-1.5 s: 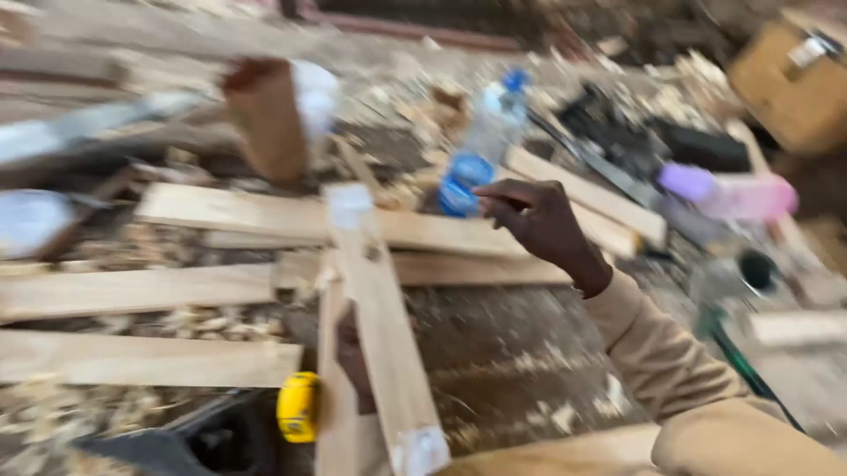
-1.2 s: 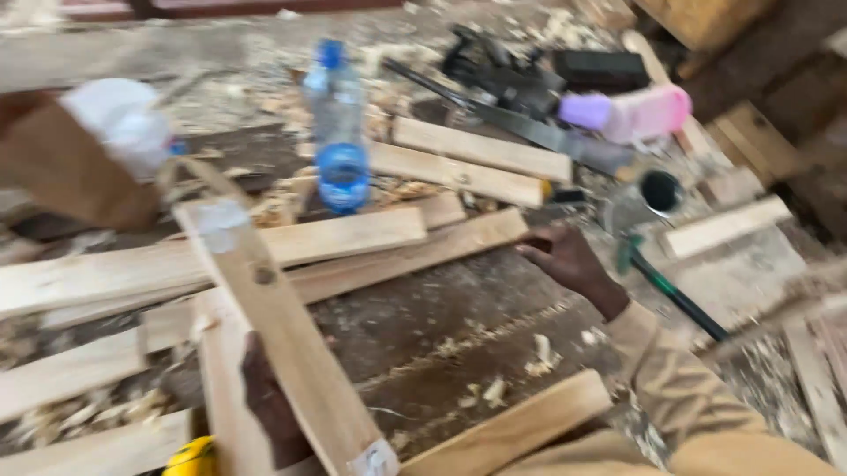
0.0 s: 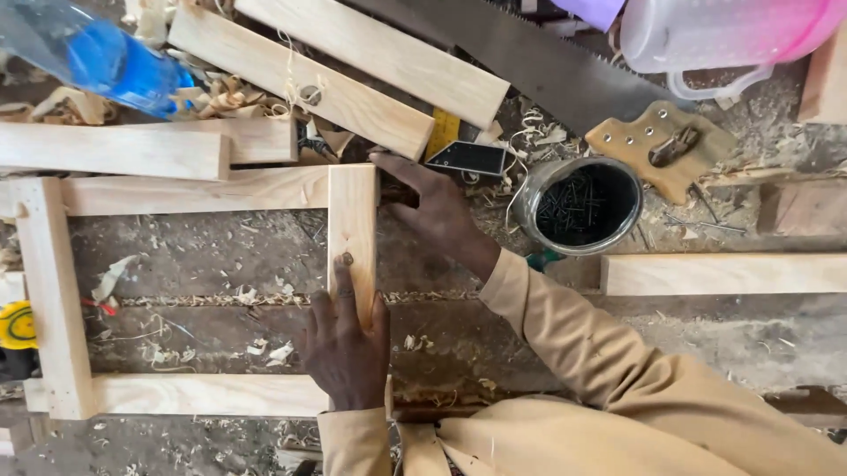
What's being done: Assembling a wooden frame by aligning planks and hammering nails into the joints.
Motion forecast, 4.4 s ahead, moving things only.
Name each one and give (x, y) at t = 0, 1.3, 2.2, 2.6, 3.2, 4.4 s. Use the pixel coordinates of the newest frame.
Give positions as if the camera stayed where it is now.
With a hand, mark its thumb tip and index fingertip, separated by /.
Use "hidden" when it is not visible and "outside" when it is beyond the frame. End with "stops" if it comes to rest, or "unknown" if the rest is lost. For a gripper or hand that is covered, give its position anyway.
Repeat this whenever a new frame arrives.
short wooden plank with knots: (353, 284) (357, 264) (356, 276) (356, 276) (365, 334) (363, 346)
long wooden plank: (192, 192) (231, 192) (223, 186) (228, 187) (260, 226) (253, 241)
long wooden plank: (199, 394) (199, 394) (199, 394) (199, 394) (225, 401) (240, 430)
left hand: (377, 292)/(337, 262) (383, 286)/(343, 255) (381, 199)/(332, 169) (380, 201)/(335, 173) (393, 258)/(358, 232) (396, 264)/(357, 243)
right hand: (386, 210)/(372, 153) (385, 208)/(377, 155) (407, 198)/(394, 152) (388, 181)/(367, 142) (409, 233)/(388, 204) (582, 218)/(573, 221)

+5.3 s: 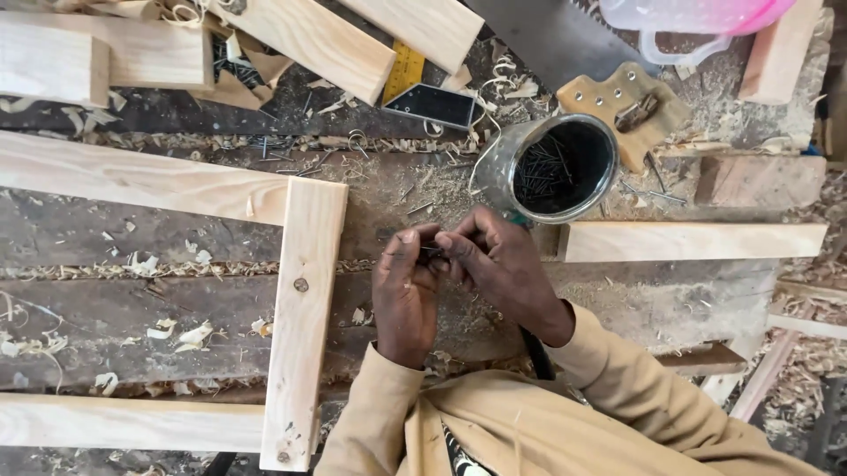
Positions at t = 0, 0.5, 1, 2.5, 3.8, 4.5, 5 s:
short wooden plank with knots: (303, 324) (303, 324) (288, 329) (288, 334) (311, 279) (317, 286) (317, 279)
green claw hammer: (532, 337) (532, 337) (496, 291) (348, 284) (432, 147) (405, 156) (409, 144)
small metal nails: (430, 249) (440, 256) hidden hidden (337, 160) stops
left hand: (406, 233)/(432, 225) (432, 259)/(438, 242) (291, 216)/(298, 211) (306, 219)/(314, 222) (361, 185)/(287, 167) (363, 193)/(287, 171) (357, 176)/(283, 163)
right hand: (440, 229)/(447, 243) (460, 225)/(453, 256) (493, 306)/(514, 277) (415, 278)/(388, 242) (457, 176)/(437, 144) (444, 164)/(415, 154) (441, 169)/(418, 147)

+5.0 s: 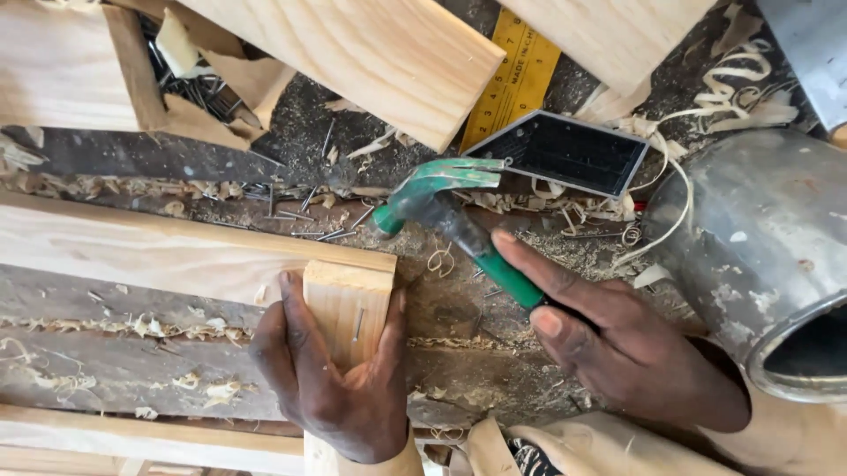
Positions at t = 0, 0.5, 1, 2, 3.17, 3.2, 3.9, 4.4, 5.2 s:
short wooden plank with knots: (348, 357) (350, 350) (340, 354) (310, 456) (318, 435) (321, 436) (325, 437) (316, 465) outside
green claw hammer: (490, 258) (485, 267) (487, 287) outside outside outside outside outside outside
left hand: (399, 291)/(283, 281) (395, 286)/(288, 275) (394, 292)/(284, 281) (391, 336)/(281, 322) (399, 316)/(315, 306) (405, 320)/(315, 308) (397, 322)/(302, 308) (403, 346)/(277, 333) (421, 458)/(439, 446)
right hand: (544, 325)/(504, 241) (543, 327)/(495, 240) (552, 355)/(498, 269) outside outside outside outside outside outside/(591, 475)

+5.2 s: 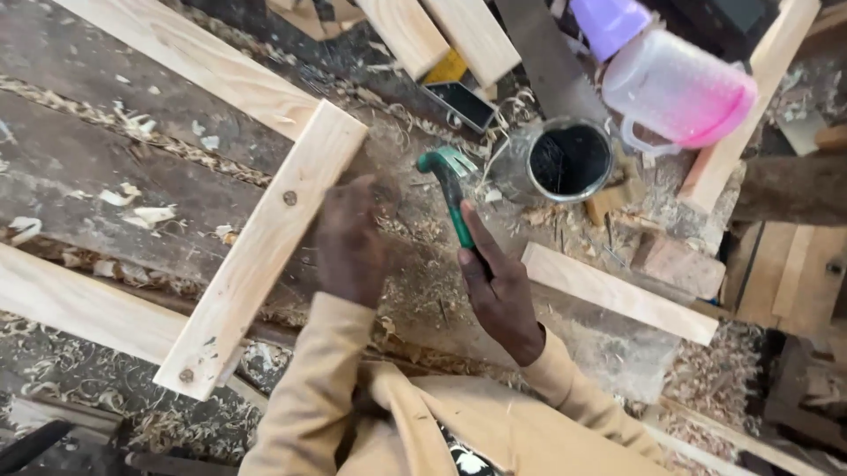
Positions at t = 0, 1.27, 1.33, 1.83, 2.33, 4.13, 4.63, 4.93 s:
short wooden plank with knots: (262, 249) (244, 266) (244, 268) (242, 269) (251, 266) (255, 261) (254, 265) (249, 268)
green claw hammer: (458, 218) (380, 201) (374, 204) (365, 203) (431, 202) hidden (383, 173) (361, 202)
left hand: (370, 201)/(381, 202) (325, 153)/(331, 159) (323, 153)/(330, 160) (315, 157)/(308, 176) (360, 171)/(316, 172) (346, 170)/(286, 160) (338, 172)/(280, 153) (352, 155)/(276, 151)
right hand: (466, 255)/(465, 212) (398, 249)/(394, 202) (394, 251)/(388, 205) (386, 231)/(373, 193) (442, 237)/(441, 193) (396, 122)/(443, 142) (394, 208)/(387, 149) (379, 238)/(367, 191)

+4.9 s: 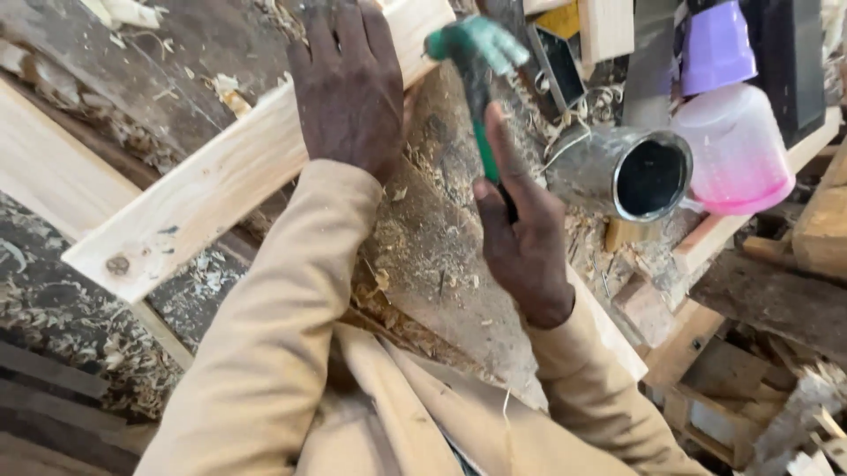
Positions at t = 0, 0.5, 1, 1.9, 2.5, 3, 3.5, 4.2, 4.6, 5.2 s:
short wooden plank with knots: (258, 152) (264, 149) (269, 146) (274, 139) (274, 139) (274, 139) (260, 139) (261, 149) stops
green claw hammer: (482, 132) (613, 131) (490, 113) (565, 181) (569, 209) (574, 208) (544, 139) (521, 71) (597, 40) (536, 61)
left hand: (442, 68)/(359, 11) (422, 73)/(359, 12) (424, 71)/(365, 8) (466, 152)/(446, 139) (480, 145)/(496, 130) (491, 102)/(499, 102) outside outside/(421, 14) outside outside
right hand: (478, 187)/(502, 122) (557, 209)/(627, 150) (490, 161)/(507, 98) (552, 219)/(581, 169) (557, 242)/(585, 197) (551, 259)/(596, 201) (529, 220)/(566, 139) (518, 140)/(542, 58) (569, 144)/(634, 56) (519, 139)/(560, 60)

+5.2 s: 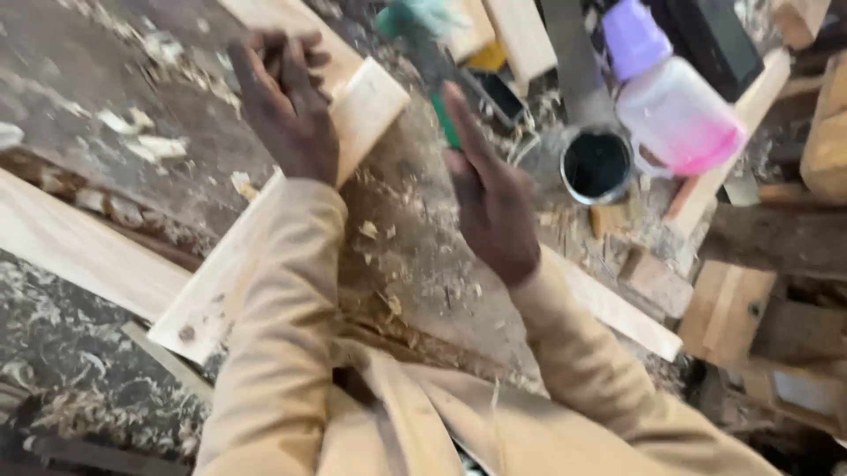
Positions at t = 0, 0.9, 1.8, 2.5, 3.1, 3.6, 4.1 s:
green claw hammer: (441, 106) (423, 136) (413, 131) (395, 133) (417, 141) (440, 143) (431, 151)
left hand: (285, 44)/(286, 45) (344, 92)/(361, 90) (344, 83)/(356, 88) (282, 90)/(296, 46) (275, 82)/(284, 54) (279, 78)/(278, 42) (284, 89)/(290, 84)
right hand: (449, 160)/(454, 102) (436, 181)/(436, 125) (430, 187)/(430, 128) (419, 184)/(411, 132) (430, 199)/(428, 146) (441, 204)/(458, 166) (440, 203)/(445, 159)

